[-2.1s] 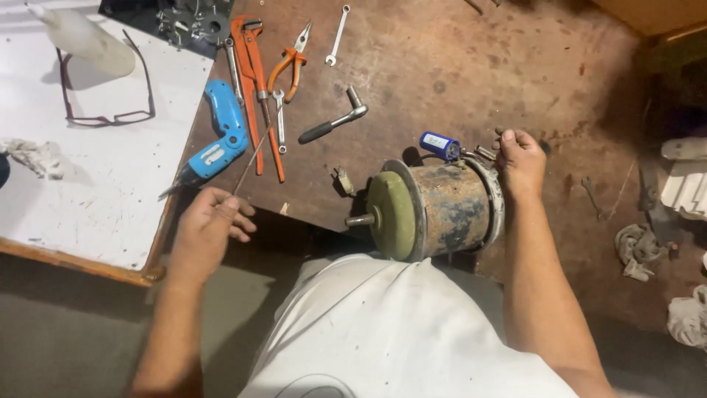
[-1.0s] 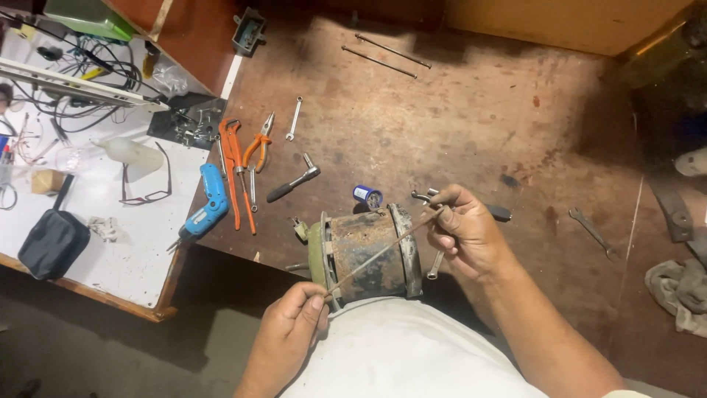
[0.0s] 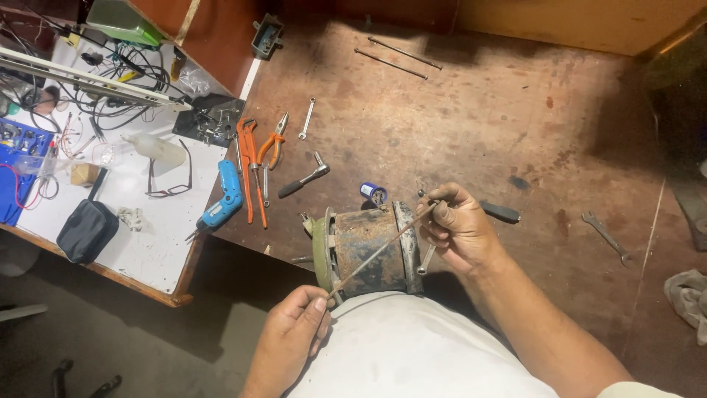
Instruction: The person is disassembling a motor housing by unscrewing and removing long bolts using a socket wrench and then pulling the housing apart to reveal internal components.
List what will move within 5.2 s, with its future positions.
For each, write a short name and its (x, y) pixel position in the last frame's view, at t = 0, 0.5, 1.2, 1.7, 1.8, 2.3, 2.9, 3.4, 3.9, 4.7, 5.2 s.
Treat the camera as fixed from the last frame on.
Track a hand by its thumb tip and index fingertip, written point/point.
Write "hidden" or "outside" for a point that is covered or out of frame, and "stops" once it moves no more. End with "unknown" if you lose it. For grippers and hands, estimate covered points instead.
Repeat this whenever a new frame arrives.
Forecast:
long thin bolt: (381, 249) (370, 255) (368, 264) (365, 270) (371, 273) (374, 280) (378, 273) (381, 279) (387, 276) (389, 261) (393, 251)
left hand: (323, 300)/(329, 310) (310, 304)/(317, 307) (297, 291)/(306, 317) (311, 300)/(316, 295) (310, 302)/(319, 302) (308, 292)/(321, 323) (320, 294)/(329, 288) (320, 293)/(328, 288) (325, 285)/(334, 281) (325, 268)/(333, 263) (337, 251)/(343, 245)
right hand: (437, 211)/(436, 199) (426, 214)/(428, 206) (437, 237)/(439, 230) (437, 243)/(439, 240) (436, 246)/(439, 242) (436, 252)/(441, 243) (444, 234)/(442, 260) (439, 264)/(444, 262) (446, 237)/(463, 279) (444, 242)/(453, 260) (447, 225)/(467, 267)

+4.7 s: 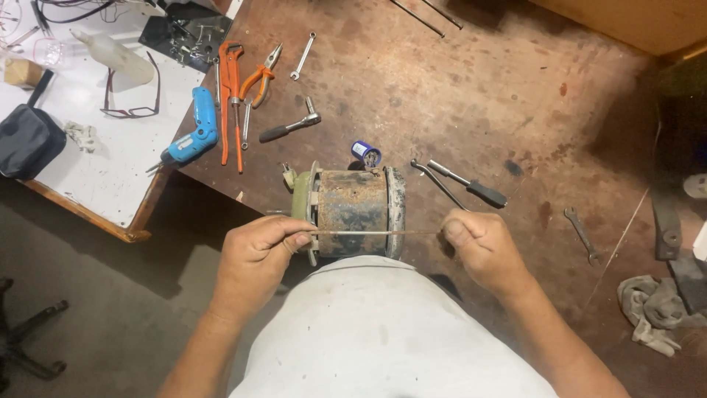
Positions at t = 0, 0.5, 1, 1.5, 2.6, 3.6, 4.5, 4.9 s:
long thin bolt: (376, 232) (381, 225) (414, 30) (410, 25) stops
long thin bolt: (442, 13) (442, 13) (442, 13) outside (371, 183) (367, 195) (420, 57) (411, 49)
left hand: (305, 229)/(315, 225) (322, 213)/(329, 207) (292, 246)/(281, 219) (288, 218)/(288, 205) (236, 124)/(276, 112) (241, 138)/(272, 119) (310, 190)/(298, 165) (321, 213)/(303, 184)
right hand: (436, 221)/(440, 240) (441, 203)/(453, 249) (458, 42)/(454, 56) (467, 31)/(469, 35) (416, 211)/(418, 216) (432, 202)/(420, 221) (446, 108)/(438, 122) (432, 40)/(445, 32)

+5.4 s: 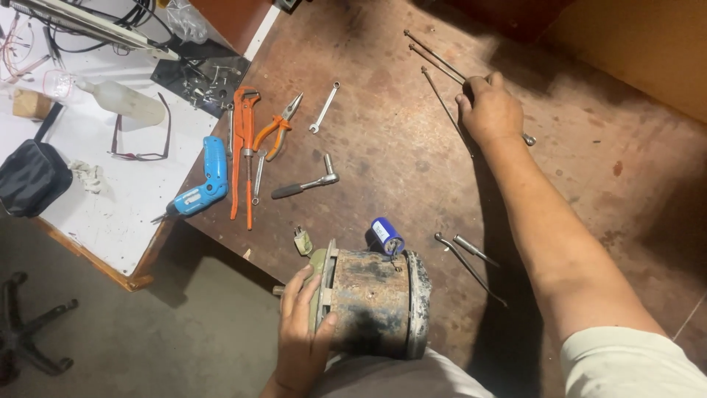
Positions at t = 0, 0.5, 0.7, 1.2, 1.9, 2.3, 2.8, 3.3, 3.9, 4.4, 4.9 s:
rusty electric motor with green end cap: (367, 303) (367, 303) (367, 303) (367, 303) (367, 303) (372, 304) (384, 290) (378, 300) (366, 302) (365, 297) (387, 283)
long thin bolt: (441, 69) (432, 65) (446, 44) (478, 46) hidden hidden hidden hidden hidden hidden hidden
long thin bolt: (447, 112) (431, 70) (442, 46) (482, 43) hidden hidden hidden hidden hidden hidden hidden
long thin bolt: (437, 57) (432, 56) (450, 39) (494, 48) hidden hidden hidden hidden hidden hidden hidden
small silver socket wrench: (527, 139) (513, 124) (525, 110) (515, 104) hidden hidden hidden hidden hidden hidden hidden
left hand: (330, 314)/(320, 276) (330, 311)/(320, 277) (330, 314)/(321, 279) (329, 310)/(321, 272) (339, 303)/(326, 265) (342, 320)/(325, 264) (311, 308)/(304, 261) (287, 319)/(285, 282) (322, 326)/(297, 281) (325, 273)/(323, 246) (349, 258)/(349, 236)
right hand: (455, 97)/(469, 88) (443, 87)/(461, 84) (466, 62)/(475, 58) (441, 91)/(450, 84) (488, 268)/(499, 249) (406, 334)/(432, 296) (431, 306)/(450, 302) (413, 325)/(436, 291) (424, 323)/(432, 280) (394, 340)/(427, 266) (428, 286)/(429, 241)

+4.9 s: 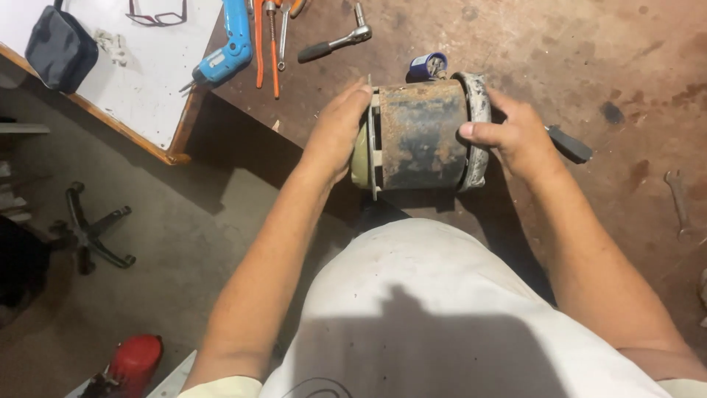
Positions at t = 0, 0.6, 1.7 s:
rusty electric motor with green end cap: (418, 136) (422, 112) (415, 116)
left hand: (378, 87)/(378, 80) (388, 84)/(366, 48) (386, 106)/(359, 55)
right hand: (462, 131)/(466, 90) (463, 98)/(472, 73) (449, 117)/(480, 87)

